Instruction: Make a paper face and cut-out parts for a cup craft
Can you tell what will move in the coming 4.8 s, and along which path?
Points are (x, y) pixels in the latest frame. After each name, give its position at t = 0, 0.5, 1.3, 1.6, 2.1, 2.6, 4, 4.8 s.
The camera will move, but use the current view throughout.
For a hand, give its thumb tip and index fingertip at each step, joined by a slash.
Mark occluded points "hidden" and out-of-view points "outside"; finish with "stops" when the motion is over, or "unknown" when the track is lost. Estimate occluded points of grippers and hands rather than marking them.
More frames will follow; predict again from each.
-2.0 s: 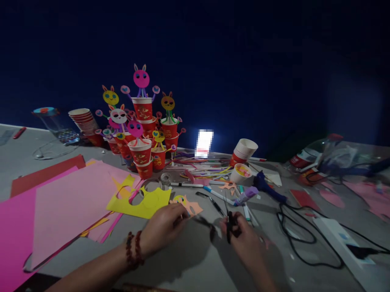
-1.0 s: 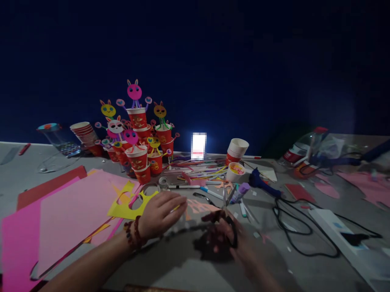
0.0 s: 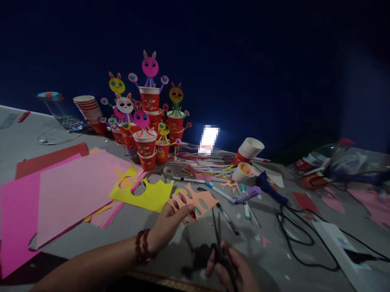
black-handled scissors: (219, 247) (207, 240) (207, 239) (208, 239) (210, 243) (212, 246) (215, 247) (217, 249)
peach paper sheet with cut-out holes: (195, 203) (197, 206) (197, 207) (198, 207) (199, 209) (201, 211) (203, 214) (205, 216)
left hand: (193, 203)/(190, 217) (197, 207)/(195, 222) (197, 208)/(193, 223) (196, 209)/(193, 224) (198, 211)/(195, 225) (200, 211)/(196, 230) (202, 213)/(195, 230) (202, 214)/(188, 226)
right hand: (212, 256)/(211, 255) (201, 249)/(201, 256) (201, 246)/(203, 255) (203, 247)/(204, 259) (205, 253)/(209, 261) (208, 255)/(214, 262) (209, 258)/(222, 268) (209, 260)/(231, 269)

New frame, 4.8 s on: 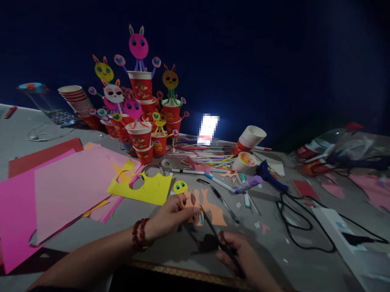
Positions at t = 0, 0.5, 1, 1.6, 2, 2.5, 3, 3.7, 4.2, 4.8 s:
peach paper sheet with cut-out holes: (204, 208) (204, 208) (204, 206) (207, 198) (207, 198) (208, 204) (211, 211) stops
left hand: (202, 207)/(187, 218) (200, 207)/(189, 219) (200, 206)/(193, 214) (198, 206)/(195, 213) (195, 200)/(192, 207) (196, 200)/(193, 207) (200, 207)/(192, 214) (201, 208)/(195, 215) (201, 209)/(197, 216) (201, 211)/(190, 214)
right hand: (209, 250)/(231, 256) (210, 251)/(230, 257) (209, 249)/(232, 254) (209, 242)/(225, 252) (210, 246)/(222, 253) (215, 253)/(227, 254) (214, 251)/(223, 249) (214, 251)/(217, 240) (214, 250)/(215, 242) (212, 251)/(222, 250)

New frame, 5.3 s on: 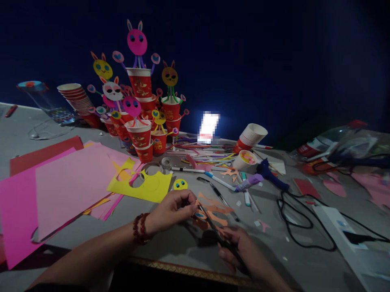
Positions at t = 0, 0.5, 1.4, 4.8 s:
black-handled scissors: (215, 231) (216, 233) (207, 227) (212, 235)
right hand: (211, 251)/(222, 250) (211, 252)/(222, 246) (196, 239)/(207, 241) (199, 246)/(216, 248)

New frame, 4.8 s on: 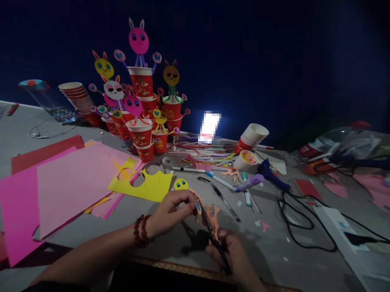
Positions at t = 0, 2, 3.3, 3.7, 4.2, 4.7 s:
black-handled scissors: (213, 235) (209, 232) stops

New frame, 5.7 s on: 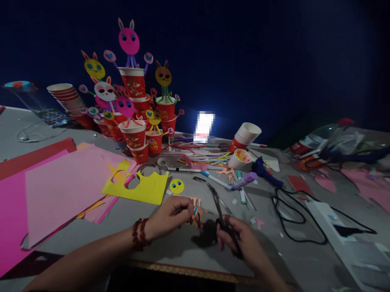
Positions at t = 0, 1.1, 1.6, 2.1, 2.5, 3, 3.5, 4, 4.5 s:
black-handled scissors: (222, 221) (214, 236) (213, 235) (230, 221) (212, 211) (208, 212) (217, 210) (214, 207) (219, 211)
small peach and blue paper ear: (195, 211) (193, 219) (192, 218) (194, 219) (195, 218) (190, 215) (196, 216) (198, 220) (199, 217)
left hand: (197, 210)/(189, 223) (195, 217)/(187, 227) (196, 217)/(186, 227) (197, 216)/(188, 227) (197, 216)/(189, 225) (193, 214)/(187, 213) (198, 214)/(196, 211) (200, 210)/(195, 217) (200, 211)/(193, 215)
right hand: (211, 231)/(219, 235) (211, 256)/(224, 256) (211, 258)/(225, 257) (217, 234)/(226, 235) (221, 222)/(213, 209) (216, 220)/(213, 215) (209, 219)/(211, 214) (201, 217)/(202, 209) (201, 217)/(205, 215)

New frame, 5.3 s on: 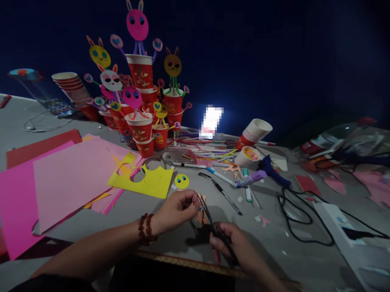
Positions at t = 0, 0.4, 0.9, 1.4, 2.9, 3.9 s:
black-handled scissors: (218, 220) (212, 227) (213, 227) (217, 226) hidden (232, 231)
left hand: (204, 207)/(194, 209) (203, 207)/(195, 210) (202, 207)/(195, 210) (203, 207)/(195, 210) (216, 189)/(208, 188) (200, 182)/(212, 180)

